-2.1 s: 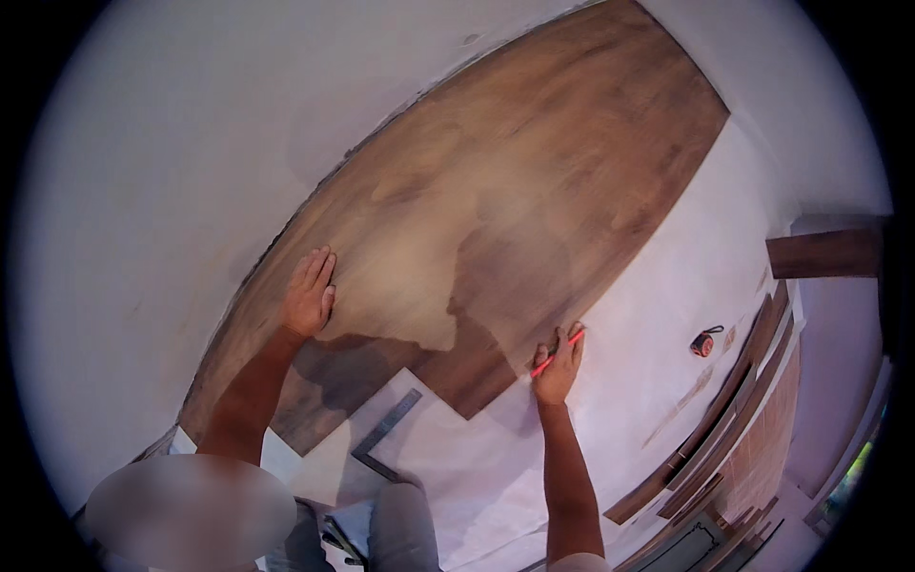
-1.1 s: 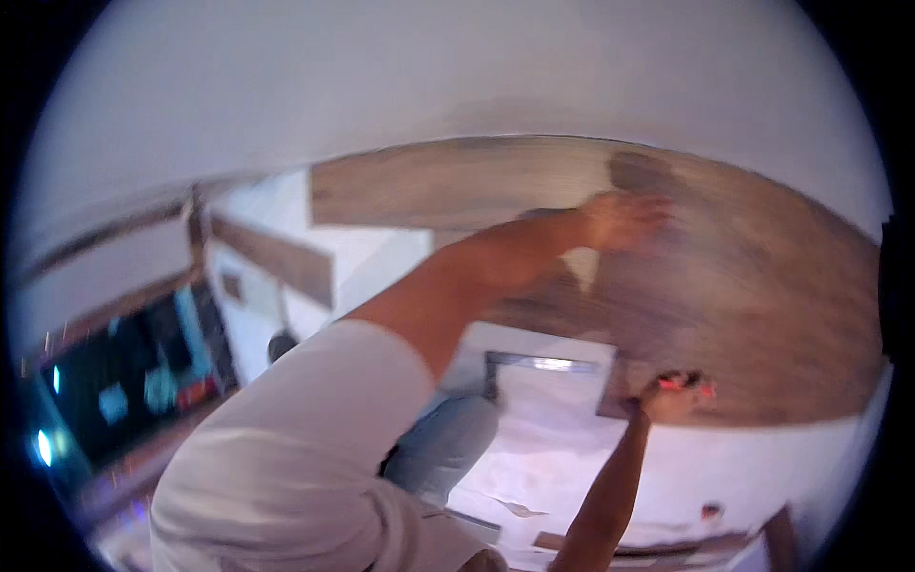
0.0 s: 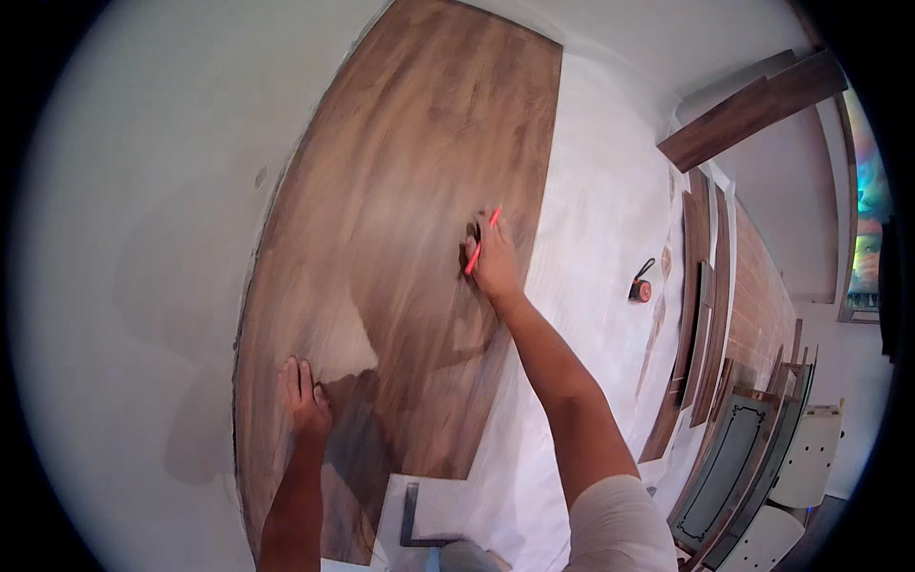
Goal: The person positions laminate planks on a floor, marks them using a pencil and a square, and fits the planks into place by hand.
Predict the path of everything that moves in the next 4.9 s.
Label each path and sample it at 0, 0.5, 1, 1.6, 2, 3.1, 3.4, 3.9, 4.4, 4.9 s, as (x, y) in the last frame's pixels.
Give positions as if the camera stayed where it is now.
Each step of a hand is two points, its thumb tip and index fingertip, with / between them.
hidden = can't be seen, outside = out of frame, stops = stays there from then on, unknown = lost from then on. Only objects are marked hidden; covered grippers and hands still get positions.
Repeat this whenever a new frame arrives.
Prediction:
red pencil: (482, 242) (490, 212) (483, 224) (485, 234) (486, 240) (484, 230) (484, 226) (485, 227) (480, 226) (485, 216)
left hand: (313, 387)/(303, 362) (315, 395)/(303, 370) (313, 404)/(298, 378) (416, 132)/(423, 110) (412, 134)/(422, 116) (402, 124)/(412, 109) (395, 117)/(403, 103) (390, 121)/(396, 109) (399, 116)/(394, 94) (366, 360)/(346, 343)
right hand: (470, 240)/(480, 216) (483, 212)/(491, 197) (479, 222)/(483, 206) (477, 232)/(483, 214) (478, 237)/(485, 219) (470, 220)/(486, 206) (473, 216)/(484, 202) (474, 217)/(484, 204) (472, 216)/(481, 201) (481, 208)/(486, 197)

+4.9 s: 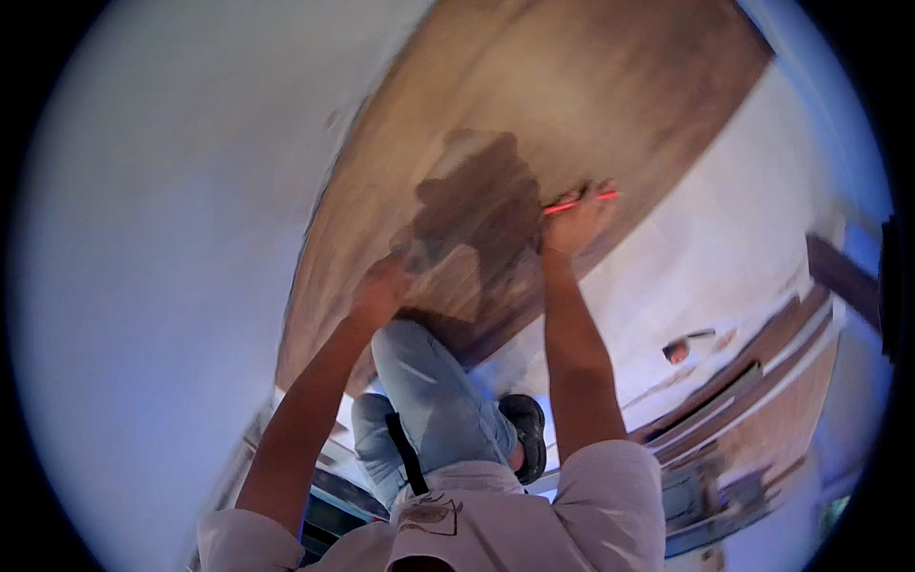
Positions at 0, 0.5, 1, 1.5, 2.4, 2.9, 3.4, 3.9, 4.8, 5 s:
red pencil: (579, 203) (595, 165) (628, 110) (587, 265) (640, 313) (682, 328) stops
left hand: (411, 280)/(404, 254) (378, 459)/(375, 455) (456, 415)/(428, 409) (436, 432)/(426, 432) (401, 414)/(391, 410) (384, 401)/(376, 389) (477, 259)/(472, 229) (640, 30)/(648, 8) outside outside
right hand: (579, 195)/(591, 185) (573, 167)/(593, 156) (603, 118)/(618, 106) (569, 269)/(565, 248) (640, 322)/(640, 309) (695, 286)/(699, 277) (739, 55)/(742, 45) (745, 36)/(754, 34) (749, 44)/(758, 38) (749, 44)/(758, 35)

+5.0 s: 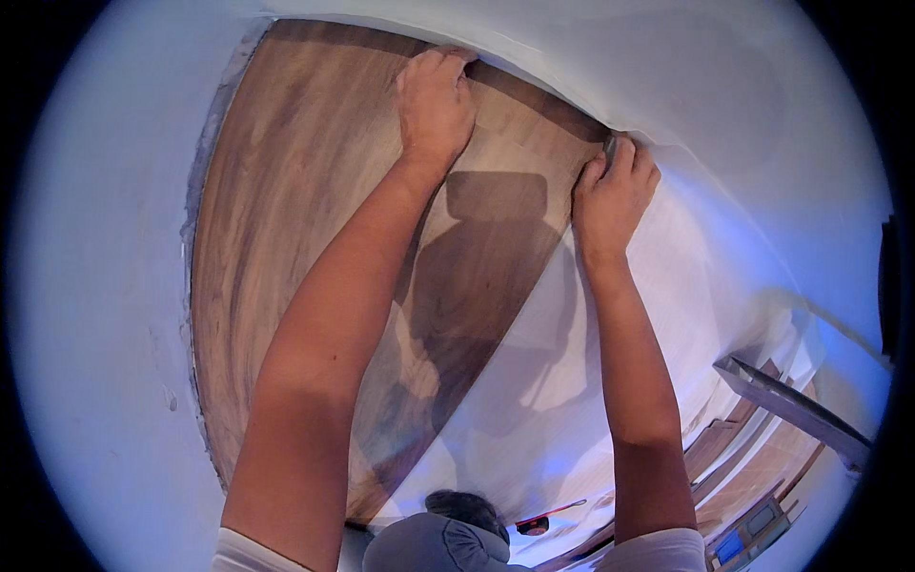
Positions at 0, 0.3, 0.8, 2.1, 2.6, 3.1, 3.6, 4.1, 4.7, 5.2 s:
red pencil: (548, 513) (548, 513) (548, 513) hidden hidden hidden hidden (564, 489) (582, 469) (585, 476)
left hand: (463, 78)/(469, 54) (474, 85)/(483, 61) (508, 107)/(522, 83) (350, 488)/(331, 491) (351, 482)/(331, 486) (349, 483)/(332, 487) (347, 485)/(327, 490) (350, 508)/(336, 490) (357, 552)/(350, 546) (352, 542)/(341, 536)
right hand: (603, 158)/(618, 132) (602, 160)/(612, 130) (604, 162)/(606, 124) (413, 421)/(384, 410) (397, 440)/(370, 429) (411, 429)/(385, 411) (507, 446)/(501, 436) (582, 484)/(584, 472) (598, 468)/(605, 461) (594, 462)/(604, 459)

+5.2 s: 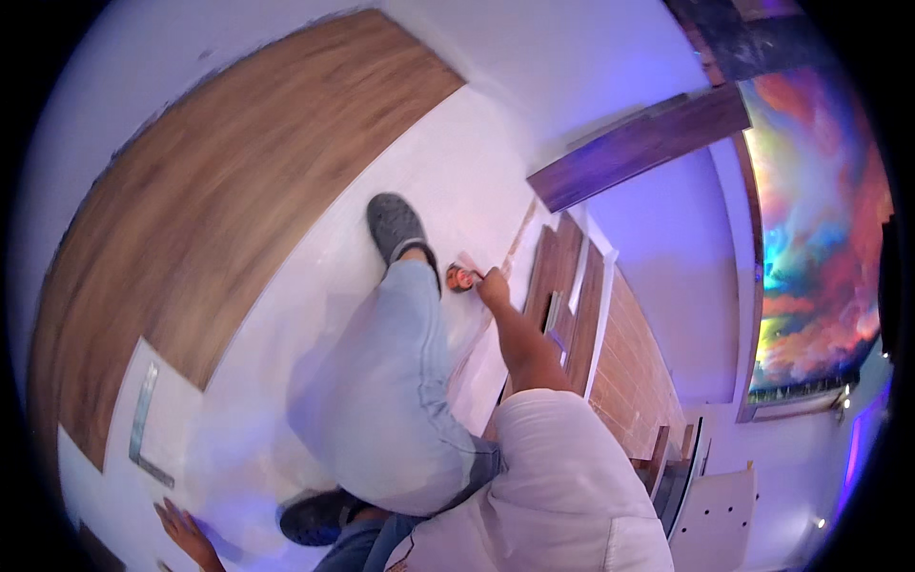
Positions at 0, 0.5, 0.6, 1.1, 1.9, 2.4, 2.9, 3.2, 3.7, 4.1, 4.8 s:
red pencil: (476, 273) (456, 270) (458, 266) (433, 260) (338, 241) (200, 513) hidden hidden hidden hidden hidden
orange and black tape measure: (459, 279) (457, 280) (460, 277) (431, 287) (323, 326) (122, 485) hidden hidden hidden hidden hidden
left hand: (181, 515)/(163, 503) (176, 503)/(158, 495) (181, 502)/(164, 494) (181, 489)/(161, 483) outside outside outside outside outside unknown
right hand: (477, 275)/(483, 271) (445, 286)/(470, 271) (453, 283)/(473, 273) (467, 281)/(482, 277) (332, 289)/(336, 284) (204, 523)/(212, 512) unknown

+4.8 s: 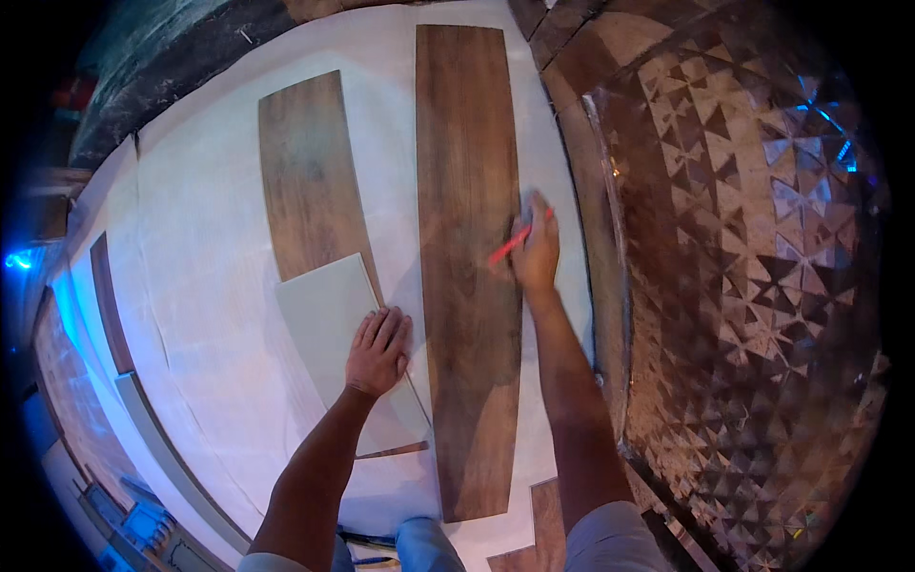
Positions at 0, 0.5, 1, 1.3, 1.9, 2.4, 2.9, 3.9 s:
red pencil: (519, 237) (507, 220) (506, 226) (502, 229) stops
left hand: (402, 353)/(406, 319) (404, 361)/(407, 331) (491, 128)/(500, 99) (524, 88)/(523, 61) (472, 142)/(483, 115) (521, 96)/(524, 73) (518, 102)/(525, 78) (388, 212)/(388, 179)
right hand: (520, 220)/(536, 194) (509, 205)/(513, 190) (508, 211)/(513, 195) (503, 215)/(510, 197) stops

